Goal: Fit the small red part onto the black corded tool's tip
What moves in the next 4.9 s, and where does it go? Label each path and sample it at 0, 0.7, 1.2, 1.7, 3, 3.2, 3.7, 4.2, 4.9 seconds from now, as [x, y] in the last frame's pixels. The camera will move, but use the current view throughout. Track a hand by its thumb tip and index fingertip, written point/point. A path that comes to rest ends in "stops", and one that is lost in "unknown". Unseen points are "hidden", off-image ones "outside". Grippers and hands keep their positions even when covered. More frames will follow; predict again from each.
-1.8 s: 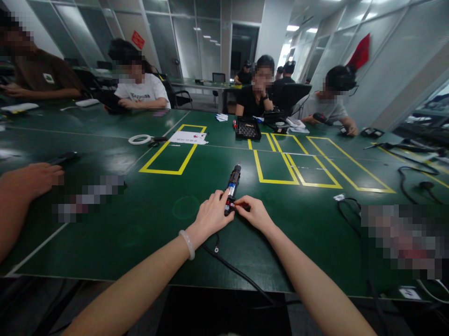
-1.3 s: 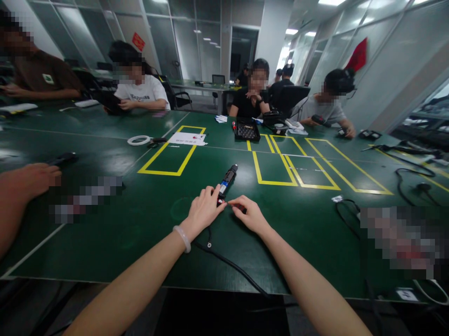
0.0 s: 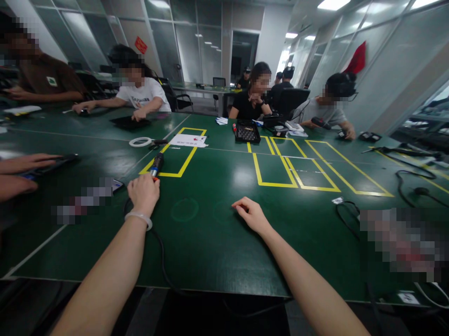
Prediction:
black corded electric screwdriver: [154, 171] [157, 167] [157, 172] [157, 172] [156, 171] [157, 172] [194, 177] [228, 191] [228, 191]
small red part: hidden [162, 171] [226, 213] [228, 207] [230, 210] [230, 209] [230, 207] [231, 206] [227, 206]
left hand: [158, 180]/[153, 181] [168, 176]/[167, 175] [228, 212]/[233, 196] [226, 212]/[233, 202] [163, 179]/[149, 175] [166, 184]/[156, 178] [196, 196]/[191, 181] [225, 213]/[225, 194] [227, 213]/[227, 194]
right hand: [237, 207]/[232, 208] [237, 207]/[232, 208] [227, 219]/[223, 214] [231, 210]/[229, 207] [231, 213]/[229, 209] [231, 213]/[230, 208] [232, 210]/[235, 208] [233, 210]/[234, 210] [231, 210]/[227, 209]

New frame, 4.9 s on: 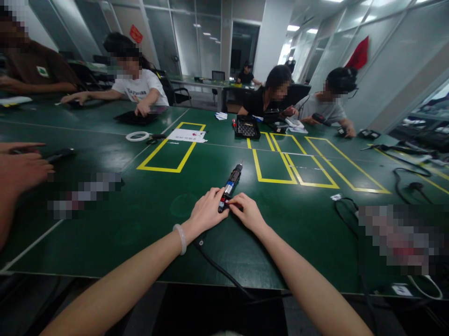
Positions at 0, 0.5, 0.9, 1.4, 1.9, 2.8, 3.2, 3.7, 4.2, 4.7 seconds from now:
black corded electric screwdriver: [229, 187] [228, 182] [199, 171] [158, 168] [159, 165] [159, 168] [159, 168] [159, 168] [161, 167] [164, 169]
left hand: [228, 209]/[227, 190] [225, 200]/[224, 184] [200, 184]/[194, 171] [167, 177]/[154, 170] [163, 171]/[160, 170] [225, 215]/[233, 191] [226, 210]/[229, 203] [226, 209]/[228, 205] [173, 176]/[161, 164] [173, 184]/[164, 175]

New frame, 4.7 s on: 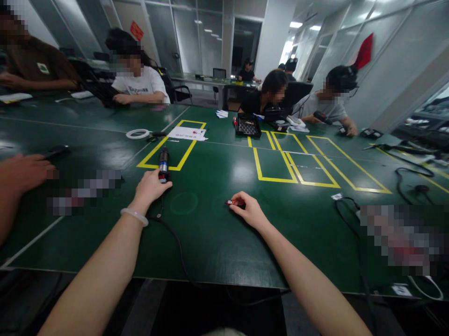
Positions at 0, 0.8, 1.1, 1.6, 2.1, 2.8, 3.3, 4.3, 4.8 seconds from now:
black corded electric screwdriver: [163, 166] [231, 187] [232, 187] [231, 187] [231, 185] [182, 167] [161, 164] stops
left hand: [173, 182]/[163, 173] [226, 209]/[230, 188] [227, 209]/[230, 188] [226, 208]/[230, 188] [230, 205]/[229, 187] [185, 180]/[178, 170] [168, 177]/[160, 172] [227, 206]/[234, 194] [226, 205]/[235, 192]
right hand: [231, 206]/[232, 203] [233, 207]/[236, 205] [232, 207]/[234, 205] [233, 205]/[231, 204] [232, 204]/[228, 202] [237, 201]/[232, 195] [237, 201]/[232, 196] [226, 210]/[223, 207] [227, 209]/[228, 206]

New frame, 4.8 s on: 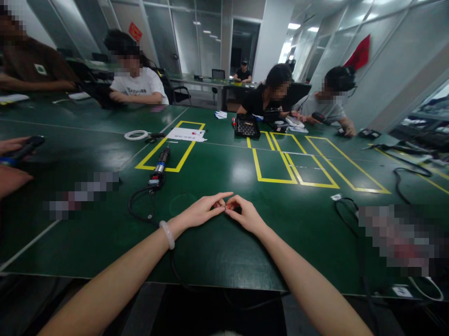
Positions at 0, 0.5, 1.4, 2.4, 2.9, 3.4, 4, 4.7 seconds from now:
black corded electric screwdriver: [160, 168] [160, 168] [168, 168] [228, 186] [229, 185] [226, 181] [209, 173] [150, 167]
small red part: [227, 206] [227, 206] [227, 204] [226, 201] [224, 202] [222, 197] hidden hidden
left hand: [226, 208]/[234, 194] [201, 185]/[200, 168] [176, 185]/[167, 173] [224, 210]/[226, 190] [226, 205]/[224, 189] [225, 201]/[223, 184] [207, 190]/[203, 176] [155, 180]/[146, 171]
right hand: [226, 212]/[227, 208] [229, 210]/[226, 203] [230, 208]/[227, 203] [229, 205]/[227, 205] [230, 205]/[224, 205] [233, 201]/[229, 194] [235, 201]/[231, 196] [234, 203]/[230, 197]

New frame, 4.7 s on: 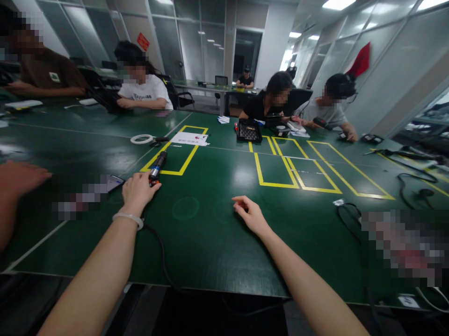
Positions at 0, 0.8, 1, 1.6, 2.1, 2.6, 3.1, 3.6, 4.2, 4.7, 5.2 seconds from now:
black corded electric screwdriver: [156, 171] [154, 170] [154, 170] [154, 170] [154, 170] [155, 170] [161, 171] [205, 179] [230, 192] [232, 191] [222, 182]
small red part: hidden hidden [230, 198] [235, 204] [232, 203] [232, 202] [233, 203] [232, 204] [231, 208] [230, 207] hidden
left hand: [160, 183]/[151, 174] [199, 180]/[202, 178] [228, 193]/[233, 187] [233, 204]/[237, 199] [232, 206]/[233, 204] [163, 180]/[151, 170] [166, 188]/[157, 175] [206, 198]/[203, 181] [227, 214]/[230, 192] [231, 211]/[230, 192] [220, 200]/[218, 184]
right hand: [236, 206]/[232, 201] [235, 207]/[231, 205] [232, 211]/[229, 202] [237, 202]/[236, 210] [233, 207]/[235, 203] [235, 204]/[236, 202] [235, 206]/[236, 203] [234, 207]/[236, 202] [234, 210]/[233, 209] [234, 209]/[230, 209] [237, 208]/[232, 204]

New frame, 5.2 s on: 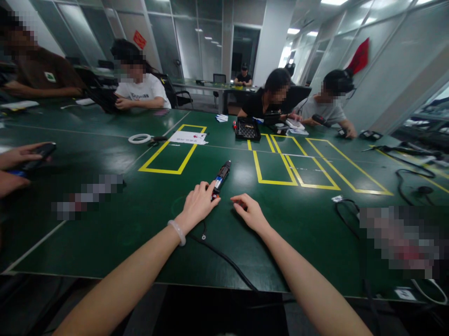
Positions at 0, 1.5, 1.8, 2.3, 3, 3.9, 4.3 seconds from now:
black corded electric screwdriver: [220, 180] [151, 170] [151, 170] [151, 170] [151, 170] [151, 170] [163, 170]
small red part: hidden [181, 175] [222, 204] [226, 208] [227, 204] stops
left hand: [218, 198]/[216, 183] [182, 178]/[183, 175] [222, 202]/[228, 192] [223, 201]/[230, 198] [226, 207]/[227, 206] [161, 181]/[150, 177] [173, 184]/[163, 177]
right hand: [235, 205]/[230, 201] [236, 205]/[231, 205] [230, 211]/[226, 204] [228, 212]/[226, 207] [228, 210]/[228, 203] [231, 207]/[230, 205] [232, 205]/[230, 204]

